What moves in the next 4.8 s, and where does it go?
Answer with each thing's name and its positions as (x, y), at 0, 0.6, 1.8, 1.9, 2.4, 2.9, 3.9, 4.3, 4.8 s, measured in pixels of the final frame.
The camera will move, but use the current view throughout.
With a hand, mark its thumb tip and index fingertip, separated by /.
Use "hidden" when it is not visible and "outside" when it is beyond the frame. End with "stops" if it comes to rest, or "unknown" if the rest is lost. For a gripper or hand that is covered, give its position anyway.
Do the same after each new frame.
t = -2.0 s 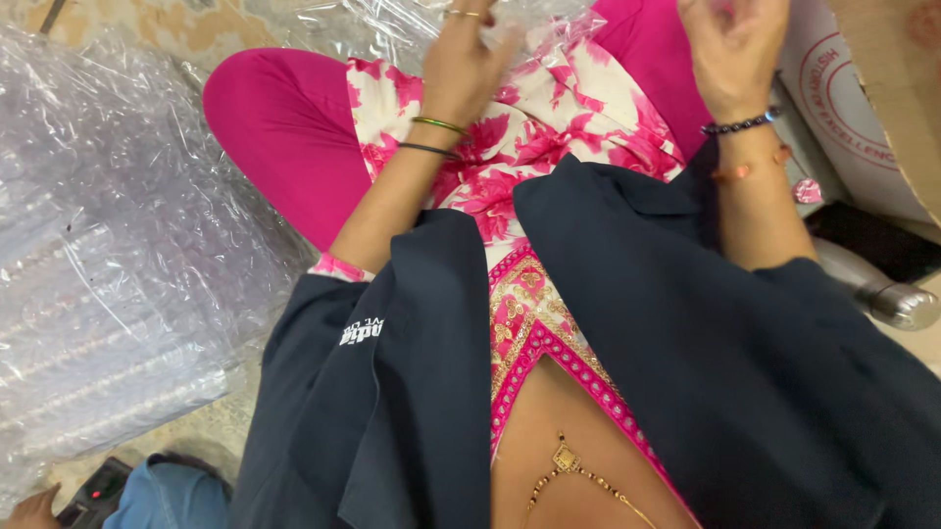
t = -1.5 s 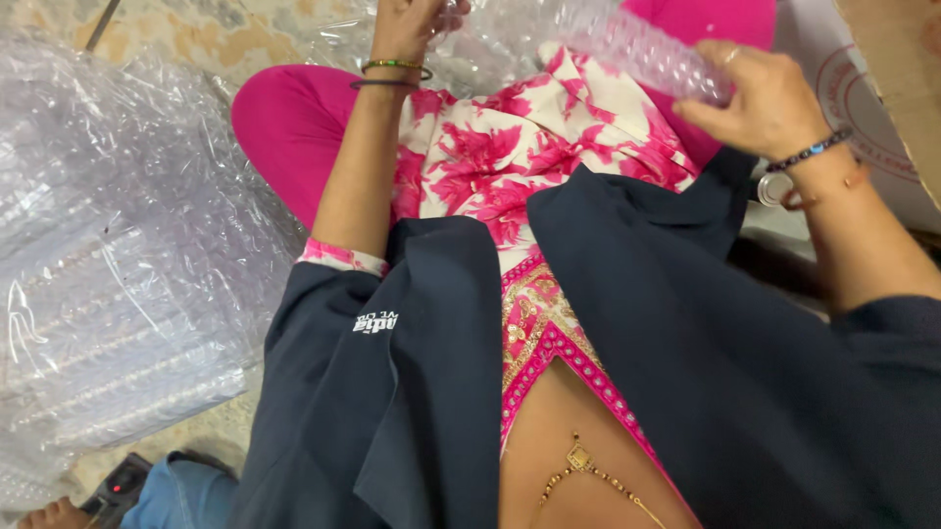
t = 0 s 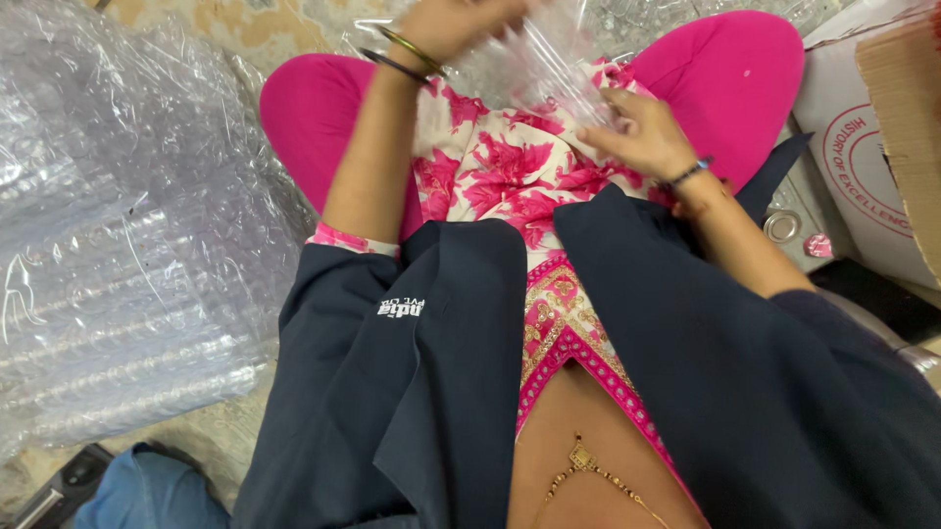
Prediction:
stack of clear plastic containers: (566, 71) (548, 36) hidden hidden hidden hidden hidden hidden hidden
stack of clear plastic containers: hidden hidden hidden hidden (594, 31) (541, 40) (565, 13) (630, 96) (582, 73)
left hand: (513, 9)/(519, 10) (578, 85)/(579, 80) outside outside outside outside (600, 34)/outside (608, 115)/(636, 41) (599, 39)/(611, 3)
right hand: (585, 134)/(604, 86) (514, 54)/(510, 10) outside outside (720, 40)/outside (654, 95)/(663, 14) (644, 81)/(694, 7) (641, 118)/(645, 65) (682, 66)/(647, 51)

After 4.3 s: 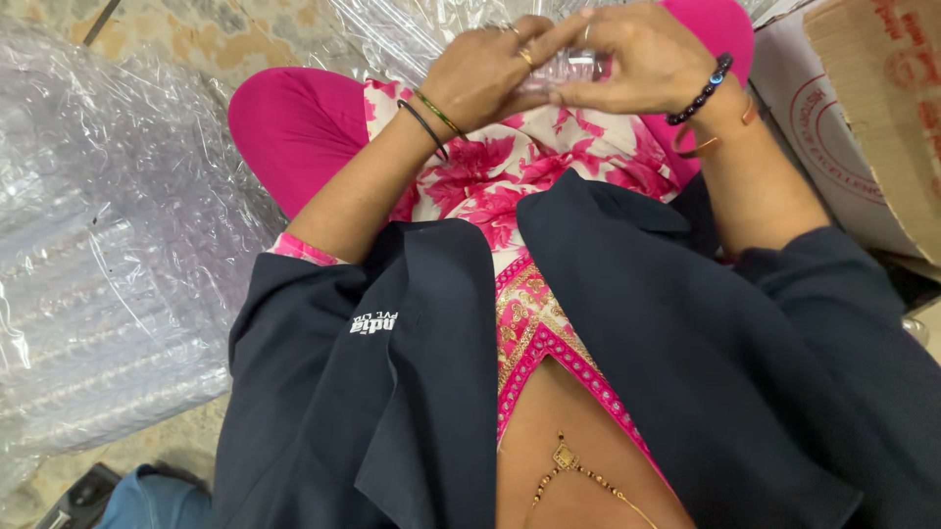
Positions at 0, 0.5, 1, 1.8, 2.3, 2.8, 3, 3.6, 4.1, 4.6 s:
stack of clear plastic containers: (556, 71) (504, 50) (500, 24) (490, 27) (489, 38) (551, 68) (483, 38) (493, 51) (477, 29) (449, 21)
left hand: (543, 94)/(555, 14) (511, 13)/outside (537, 39)/(526, 11) (515, 19)/outside (518, 25)/outside (533, 91)/(525, 25) (511, 36)/(488, 11) (515, 40)/outside (522, 40)/outside (495, 17)/outside
right hand: (566, 91)/(563, 36) (584, 28)/(556, 19) (576, 68)/(578, 22) (591, 16)/(547, 22) (537, 60)/(577, 21) (573, 85)/(574, 42) (586, 28)/(592, 16) outside/(524, 29) (593, 11)/outside outside

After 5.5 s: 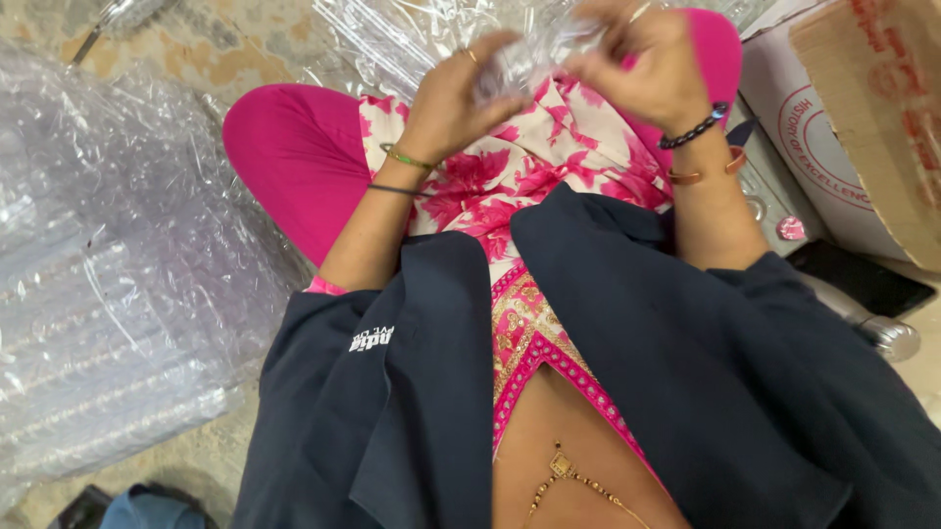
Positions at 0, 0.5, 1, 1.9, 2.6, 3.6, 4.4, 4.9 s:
stack of clear plastic containers: (529, 62) outside outside (475, 54) (551, 81) (419, 61) (439, 72) (525, 59)
left hand: (525, 105)/(511, 36) outside outside (509, 43)/(497, 23) (517, 123)/(518, 45) (465, 74)/(400, 8) (474, 60)/(445, 17) (500, 121)/(484, 31)

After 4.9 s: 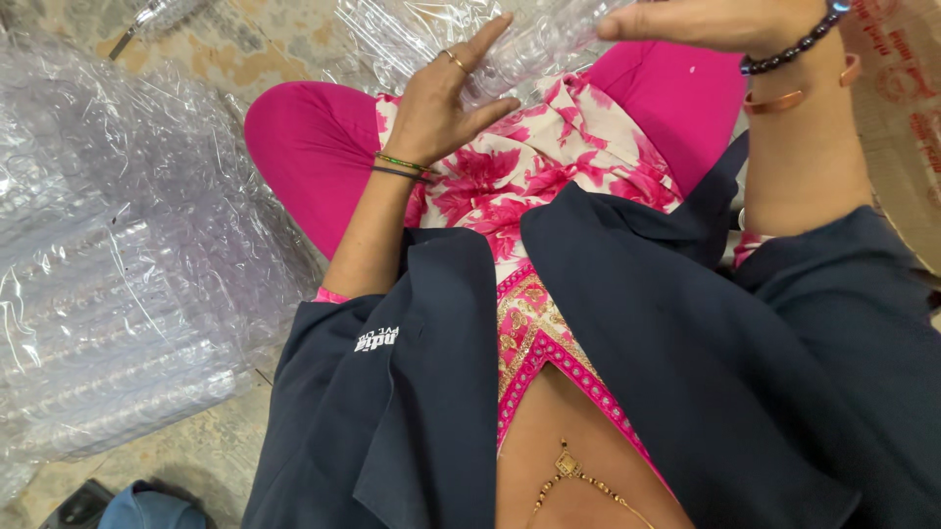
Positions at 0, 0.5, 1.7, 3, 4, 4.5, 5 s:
stack of clear plastic containers: (541, 47) (463, 26) (529, 56) hidden (459, 60) (474, 86) (491, 69)
left hand: (515, 110)/(503, 19) (504, 58)/outside (514, 109)/(494, 39) outside (450, 31)/(455, 29) (434, 132)/(412, 96) (468, 114)/(437, 71)
right hand: (609, 25)/(632, 19) outside (600, 6)/(606, 11) unknown

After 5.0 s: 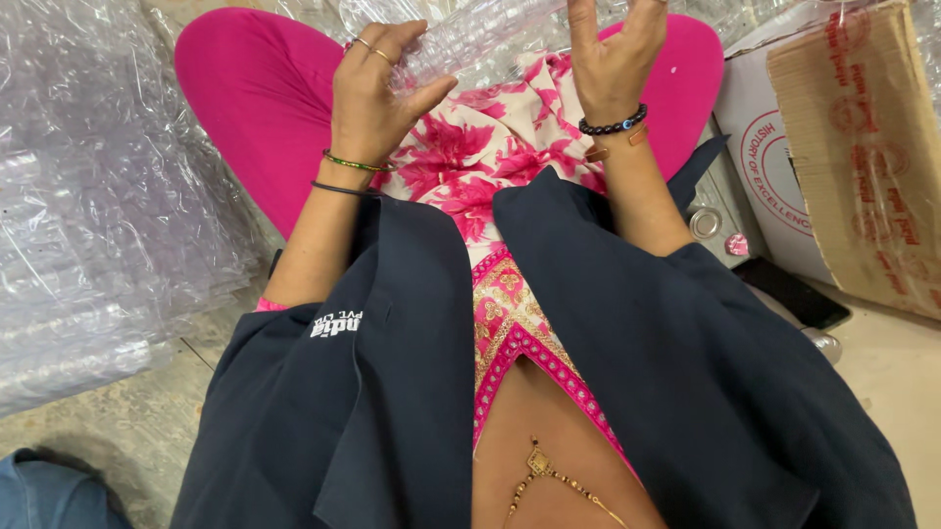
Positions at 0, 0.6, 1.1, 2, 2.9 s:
stack of clear plastic containers: (478, 35) (480, 31) (486, 24) (494, 15) outside
left hand: (447, 82)/(419, 26) (474, 71)/(442, 13) (528, 14)/outside unknown
right hand: outside (533, 57)/outside (523, 53)/outside (536, 97)/(560, 49) outside

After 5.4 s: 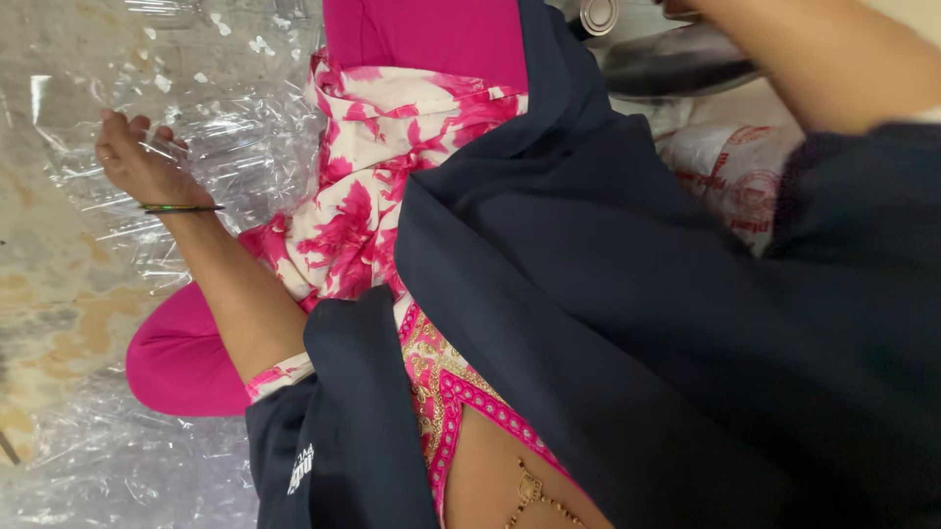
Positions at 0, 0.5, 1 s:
left hand: (96, 109)/(115, 113) (117, 113)/(130, 120) (298, 91)/(303, 61)

